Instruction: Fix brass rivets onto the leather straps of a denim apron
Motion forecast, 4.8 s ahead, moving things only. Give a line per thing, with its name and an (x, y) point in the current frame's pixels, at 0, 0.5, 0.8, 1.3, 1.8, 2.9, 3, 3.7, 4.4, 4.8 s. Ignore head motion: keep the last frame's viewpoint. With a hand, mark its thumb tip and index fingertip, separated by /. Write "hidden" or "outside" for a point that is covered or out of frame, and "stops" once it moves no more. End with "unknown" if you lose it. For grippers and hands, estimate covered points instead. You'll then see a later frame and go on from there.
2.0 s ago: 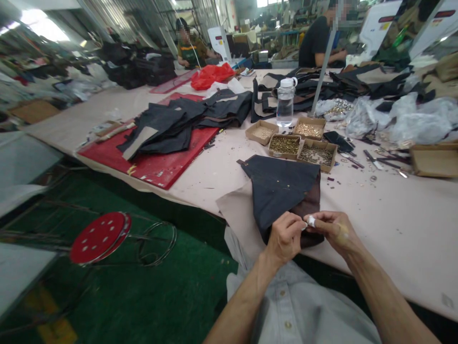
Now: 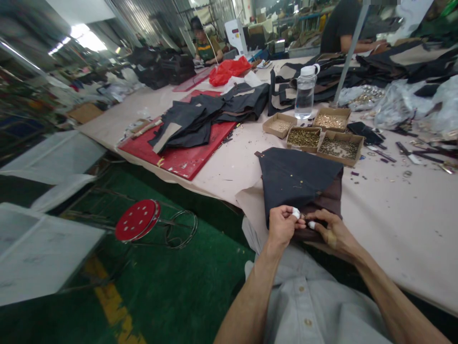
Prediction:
left hand: (301, 215)/(298, 213) (303, 221)/(302, 221) (305, 224)/(308, 225) (312, 229)/(317, 227) (314, 228)/(315, 226) (314, 225)/(314, 222) stops
right hand: (315, 225)/(308, 221) (315, 225)/(309, 223) (316, 226)/(312, 227) (325, 230)/(322, 226) (329, 230)/(324, 226) (334, 231)/(328, 227) (333, 232)/(327, 228) (324, 229)/(320, 224) (322, 228)/(324, 229) (322, 226)/(321, 224)

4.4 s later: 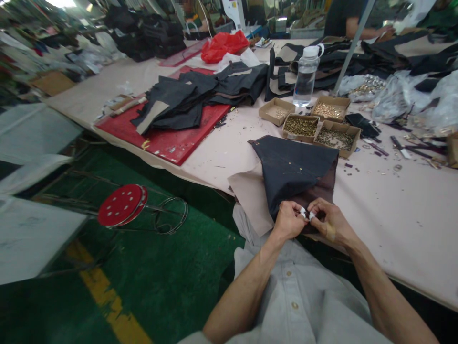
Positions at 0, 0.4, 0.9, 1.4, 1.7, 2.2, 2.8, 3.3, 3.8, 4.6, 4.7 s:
dark denim apron with brown leather straps: (293, 178) (293, 178) (292, 177) (292, 178) (291, 179) (294, 178) (287, 173) (285, 172) stops
left hand: (306, 218)/(306, 214) (306, 215)/(305, 212) (302, 214)/(303, 208) (292, 208)/(292, 204) (292, 217)/(295, 212) (288, 211)/(290, 207) (282, 200)/(282, 197) (279, 197)/(283, 196) stops
right hand: (312, 218)/(314, 219) (313, 216)/(311, 214) (311, 218)/(308, 212) (305, 217)/(301, 211) (304, 219)/(299, 214) (302, 211)/(299, 210) (294, 198)/(297, 196) (365, 162)/(362, 162) (379, 147)/(381, 150) (372, 149)/(373, 151) (356, 157)/(356, 159)

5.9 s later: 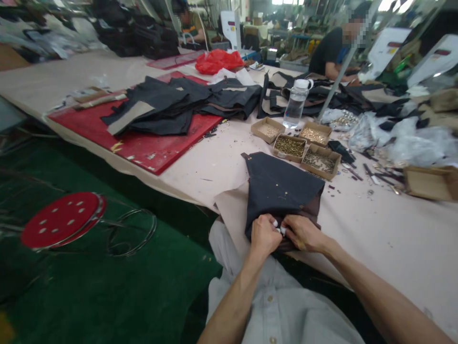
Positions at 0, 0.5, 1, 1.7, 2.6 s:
dark denim apron with brown leather straps: (282, 195) (277, 194) (276, 193) (279, 195) (284, 208)
left hand: (273, 232)/(278, 227) (269, 226)/(274, 223) (269, 222)/(273, 219) (273, 225)/(276, 223) (257, 221)/(260, 222)
right hand: (289, 231)/(285, 230) (287, 229)/(282, 226) (286, 223)/(280, 221) (288, 226)/(285, 222) (315, 207)/(318, 185)

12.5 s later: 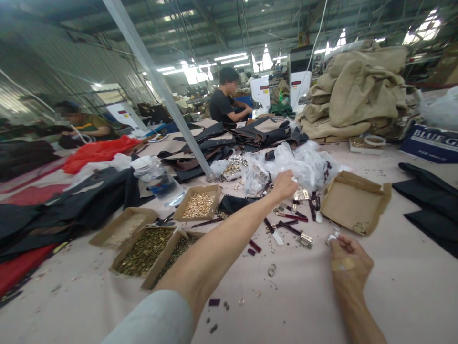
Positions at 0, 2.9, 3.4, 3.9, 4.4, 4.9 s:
black smartphone: (235, 204) (227, 220) (242, 232) (240, 219) stops
small silver metal buckle: hidden hidden hidden (250, 314) (276, 289) (280, 275)
left hand: (303, 183)/(304, 179) (250, 220)/(251, 215) (240, 229)/(243, 228) (243, 321)/(245, 317) (269, 307)/(279, 289) (273, 288)/(278, 282)

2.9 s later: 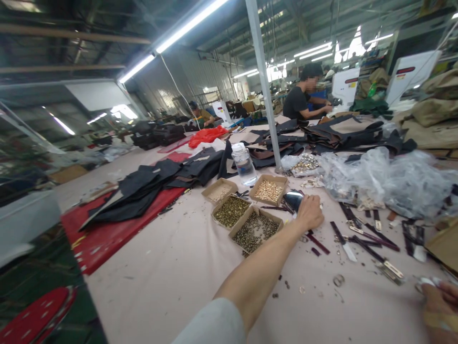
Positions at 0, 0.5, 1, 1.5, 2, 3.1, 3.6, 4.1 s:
nearly empty cardboard box with open flap: (445, 244) (445, 244) (445, 244) (445, 244) (445, 244) outside outside outside
black smartphone: (293, 202) (309, 217) (309, 205) stops
small silver metal buckle: hidden hidden (318, 284) (346, 280) (351, 271) (356, 266) (356, 266) hidden
left hand: (318, 209)/(319, 205) (311, 213)/(313, 213) (309, 286)/(311, 284) (335, 291)/(347, 282) (339, 278)/(345, 276) (326, 249)/(329, 245) (345, 261)/(349, 261) (361, 275)/(368, 277)

